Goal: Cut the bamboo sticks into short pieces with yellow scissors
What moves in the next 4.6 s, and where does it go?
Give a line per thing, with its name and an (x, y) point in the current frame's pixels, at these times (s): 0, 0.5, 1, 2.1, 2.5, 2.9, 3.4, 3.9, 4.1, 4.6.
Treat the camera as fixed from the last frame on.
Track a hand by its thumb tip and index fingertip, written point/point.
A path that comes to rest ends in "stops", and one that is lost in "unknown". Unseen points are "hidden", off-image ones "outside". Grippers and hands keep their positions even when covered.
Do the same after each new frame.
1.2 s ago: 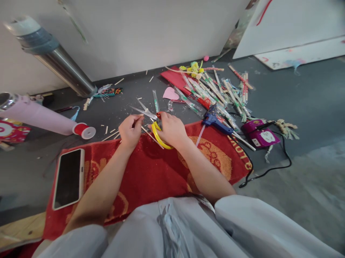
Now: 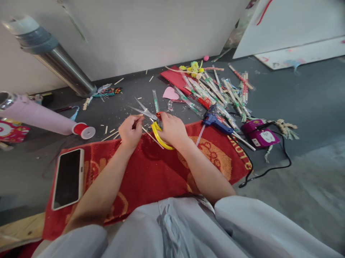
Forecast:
right hand: (154, 124)/(159, 117) (150, 126)/(158, 117) (145, 129)/(159, 118) (147, 126)/(157, 118) (146, 126)/(157, 118) (147, 126)/(158, 118) (147, 125)/(158, 119) (147, 126)/(160, 118) (147, 127)/(159, 118) (150, 124)/(158, 118)

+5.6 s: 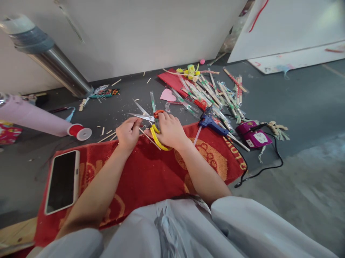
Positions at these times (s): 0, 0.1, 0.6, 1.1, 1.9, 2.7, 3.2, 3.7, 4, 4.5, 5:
right hand: (144, 129)/(157, 120) (145, 128)/(157, 119) (152, 127)/(157, 118) (146, 126)/(157, 118) (150, 126)/(156, 118) (145, 128)/(157, 120) (150, 127)/(156, 119) (146, 127)/(157, 119) (144, 128)/(156, 121) (148, 126)/(155, 119) (145, 128)/(157, 120)

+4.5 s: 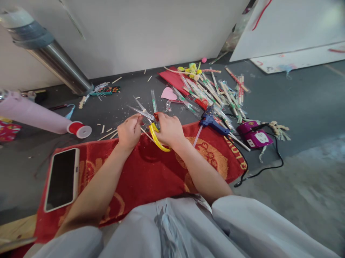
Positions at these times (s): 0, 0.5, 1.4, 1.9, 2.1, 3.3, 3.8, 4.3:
yellow-handled scissors: (152, 120) (153, 119) (152, 120) (153, 122) (153, 120) (162, 115) (157, 115) hidden
left hand: (140, 118)/(144, 120) (140, 118)/(143, 125) (141, 118)/(143, 119) (141, 119)/(142, 119) (140, 118)/(142, 122) (154, 128)/(150, 121) (168, 151)/(158, 112) (152, 130)/(151, 115)
right hand: (149, 124)/(155, 117) (146, 126)/(157, 119) (150, 126)/(156, 118) (150, 128)/(156, 121) (147, 127)/(156, 117) (153, 115)/(155, 118) unknown

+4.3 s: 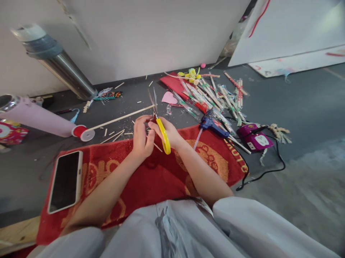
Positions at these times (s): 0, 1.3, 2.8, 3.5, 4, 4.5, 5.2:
long bamboo stick: hidden (140, 120) (141, 118) (140, 120) (139, 121) (138, 121) (123, 124)
left hand: (153, 133)/(152, 118) (142, 118)/(145, 121) (144, 118)/(147, 121) (146, 118)/(145, 119) (145, 118)/(145, 119) (144, 118)/(145, 118) (149, 128)/(151, 125)

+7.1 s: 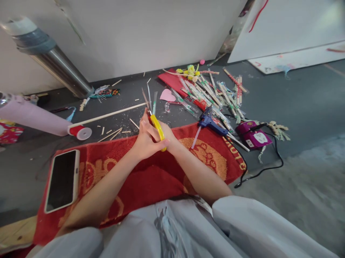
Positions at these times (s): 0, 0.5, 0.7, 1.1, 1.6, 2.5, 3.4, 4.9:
long bamboo stick: (108, 115) (107, 117) (108, 116) (109, 115) (128, 116) (131, 115) (130, 115) hidden
left hand: (171, 142)/(152, 109) (169, 145)/(152, 112) (169, 145)/(152, 112) (167, 145)/(152, 111) (146, 122)/(148, 117) (136, 113)/(137, 112) (136, 114)/(136, 114) (171, 151)/(151, 111)
right hand: (144, 124)/(144, 126) (143, 123)/(143, 126) (142, 123)/(143, 126) (140, 122)/(143, 126) (152, 120)/(158, 114) (147, 123)/(153, 112) (145, 123)/(152, 115) unknown

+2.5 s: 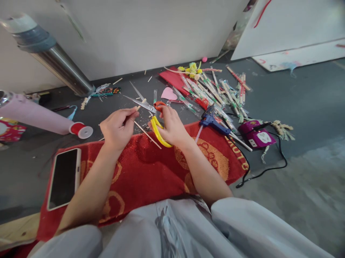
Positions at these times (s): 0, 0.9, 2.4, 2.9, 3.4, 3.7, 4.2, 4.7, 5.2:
long bamboo stick: (132, 114) (131, 114) hidden (107, 116) (108, 115) (125, 114) (132, 117) stops
left hand: (136, 112)/(138, 111) (137, 113)/(136, 113) (172, 150)/(152, 109) (171, 151)/(149, 110) (170, 150)/(149, 111) (154, 129)/(148, 116) (138, 114)/(137, 114) (138, 113)/(140, 111) (138, 115)/(140, 113)

